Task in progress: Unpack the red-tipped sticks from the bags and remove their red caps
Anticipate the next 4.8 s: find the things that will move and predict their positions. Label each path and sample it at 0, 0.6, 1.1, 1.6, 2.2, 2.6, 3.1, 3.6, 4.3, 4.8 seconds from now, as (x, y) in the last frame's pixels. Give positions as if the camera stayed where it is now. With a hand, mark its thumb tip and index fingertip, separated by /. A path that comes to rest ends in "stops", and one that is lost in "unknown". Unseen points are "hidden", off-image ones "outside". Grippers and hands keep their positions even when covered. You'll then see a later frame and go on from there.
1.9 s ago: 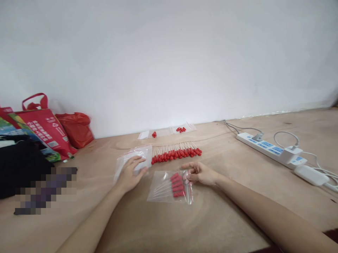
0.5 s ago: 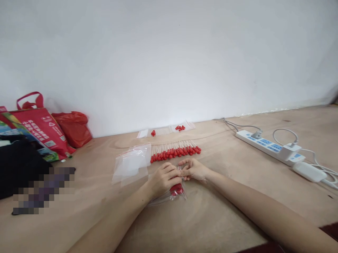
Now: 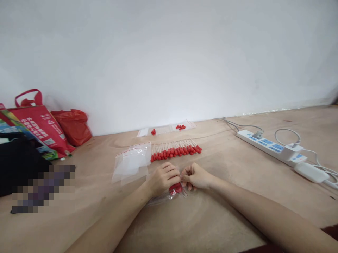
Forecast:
clear zip bag: (168, 193) (167, 192) (169, 193) (174, 187) (172, 183) (172, 183) (172, 183) (172, 183) (173, 181) (173, 180)
bunch of red-tipped sticks: hidden hidden hidden hidden hidden hidden hidden hidden (185, 173) (205, 155)
left hand: (180, 179)/(179, 182) (179, 175)/(176, 178) (178, 176)/(177, 179) (172, 200)/(173, 175) (171, 194)/(173, 172) (171, 193)/(174, 173) (171, 193)/(173, 173) (171, 192)/(173, 173) (171, 192)/(174, 175) (169, 193)/(172, 176)
right hand: (178, 179)/(183, 183) (180, 177)/(183, 180) (186, 177)/(186, 180) (185, 182)/(186, 181) (185, 188)/(183, 178) (184, 194)/(183, 180) (186, 189)/(184, 179) (185, 190)/(182, 179) (191, 180)/(187, 170) (210, 151)/(211, 148)

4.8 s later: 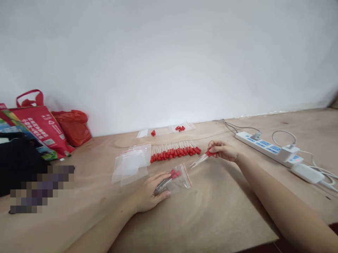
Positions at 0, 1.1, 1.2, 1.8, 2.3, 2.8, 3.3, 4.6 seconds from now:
bunch of red-tipped sticks: (204, 156) (200, 148) stops
bunch of red-tipped sticks: (171, 177) (171, 177) (171, 177) (171, 177) (171, 177) (173, 181) (177, 181) (182, 171)
left hand: (169, 193)/(172, 176) (169, 193)/(173, 176) (169, 193)/(172, 176) (165, 182)/(169, 171) (168, 190)/(172, 176) (170, 192)/(172, 174) (168, 192)/(171, 174) (165, 191)/(168, 176)
right hand: (209, 152)/(210, 149) (198, 145)/(201, 149) (199, 144)/(201, 149) (185, 171)/(186, 173) (178, 183)/(176, 177) (178, 185)/(180, 179) (182, 186)/(184, 179) (187, 172)/(184, 167)

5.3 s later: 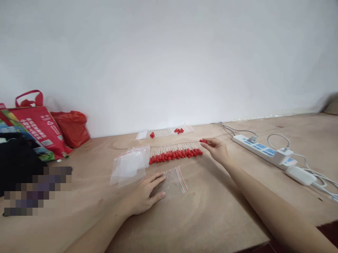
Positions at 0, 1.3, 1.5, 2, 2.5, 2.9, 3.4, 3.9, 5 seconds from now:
clear zip bag: (171, 183) (139, 169) (133, 166) (127, 172) stops
bunch of red-tipped sticks: (203, 142) (200, 152) (200, 152) (200, 152) (200, 152) (200, 152) (200, 152) (200, 152) hidden
red cap: hidden hidden hidden hidden hidden (151, 161) (155, 160) (158, 172) (164, 176)
clear stick: hidden hidden hidden hidden hidden hidden (155, 152) (168, 165) (172, 173)
left hand: (163, 193)/(166, 178) (134, 164)/(138, 160) (123, 168)/(126, 164) (155, 180)/(157, 170) (162, 187)/(164, 174) (157, 169)/(158, 164) (159, 158)/(161, 156) (157, 177)/(159, 175) (165, 176)/(163, 180)
right hand: (202, 144)/(202, 140) (186, 164)/(184, 165) (187, 164)/(184, 165) (181, 186)/(174, 174) (181, 186)/(174, 174) (180, 185)/(174, 174) (180, 185)/(174, 174) (180, 176)/(177, 159) (178, 173)/(180, 176)

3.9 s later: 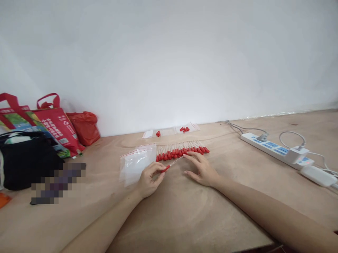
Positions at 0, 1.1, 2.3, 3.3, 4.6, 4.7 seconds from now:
clear stick: (175, 162) (179, 170) (183, 161) stops
red cap: hidden hidden hidden (168, 150) (171, 173) (172, 175)
left hand: (163, 173)/(166, 171) (172, 172)/(170, 177) (165, 167)/(163, 168) (172, 149)/(170, 153) (171, 174)/(173, 174) (170, 175)/(172, 176)
right hand: (187, 172)/(184, 156) (184, 170)/(187, 173) (186, 166)/(188, 169) (194, 161)/(195, 165) (183, 172)/(182, 174) (184, 173)/(183, 175)

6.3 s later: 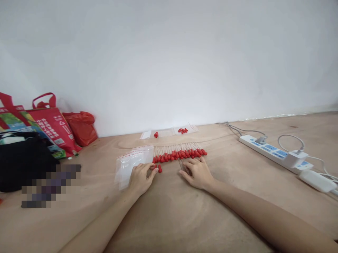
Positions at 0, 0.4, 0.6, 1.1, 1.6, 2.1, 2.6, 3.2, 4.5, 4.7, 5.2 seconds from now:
red cap: hidden hidden (169, 155) (165, 156) (166, 174) (166, 176) (168, 178) (157, 168) (152, 168) stops
clear stick: hidden hidden hidden (175, 148) (176, 174) (176, 178) (177, 180) (183, 162) (186, 169) stops
left hand: (157, 168)/(156, 168) (163, 163)/(162, 162) (175, 154)/(169, 155) (168, 156)/(166, 159) (168, 177)/(167, 177) (168, 179)/(171, 178) (167, 180)/(168, 183) (154, 172)/(158, 169) (149, 167)/(149, 165) (157, 166)/(156, 164) (174, 159)/(174, 159)
right hand: (181, 172)/(185, 170) (185, 165)/(186, 164) (190, 161)/(190, 163) (192, 161)/(191, 154) (182, 175)/(178, 171) (181, 179)/(179, 178) (182, 180)/(181, 179) (192, 164)/(188, 164) (190, 169)/(186, 167) (190, 169)/(184, 166) (193, 164)/(189, 162)

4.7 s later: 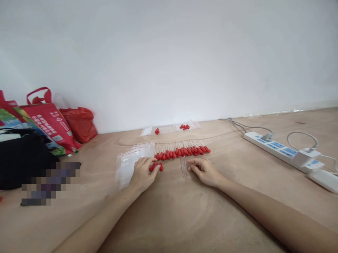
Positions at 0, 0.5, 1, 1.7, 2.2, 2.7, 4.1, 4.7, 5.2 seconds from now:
red cap: hidden (174, 154) (166, 174) (172, 178) (169, 179) (151, 166) hidden hidden hidden
clear stick: hidden hidden (177, 168) (179, 178) (180, 177) (192, 159) (188, 170) (188, 170) hidden
red cap: hidden hidden hidden hidden hidden hidden (159, 156) (161, 159) (173, 172)
clear stick: hidden hidden hidden hidden hidden hidden hidden (170, 152) (182, 172)
left hand: (158, 164)/(157, 162) (175, 156)/(176, 156) (163, 178)/(166, 178) (173, 181)/(176, 178) (165, 179)/(168, 182) (153, 167)/(154, 159) (165, 161)/(164, 154) (162, 163)/(163, 158) (170, 176)/(175, 171)
right hand: (192, 167)/(186, 164) (195, 161)/(191, 160) (186, 175)/(181, 159) (182, 179)/(181, 178) (188, 175)/(187, 176) (197, 163)/(191, 160) (185, 176)/(184, 167) (189, 167)/(188, 152) (185, 172)/(185, 173)

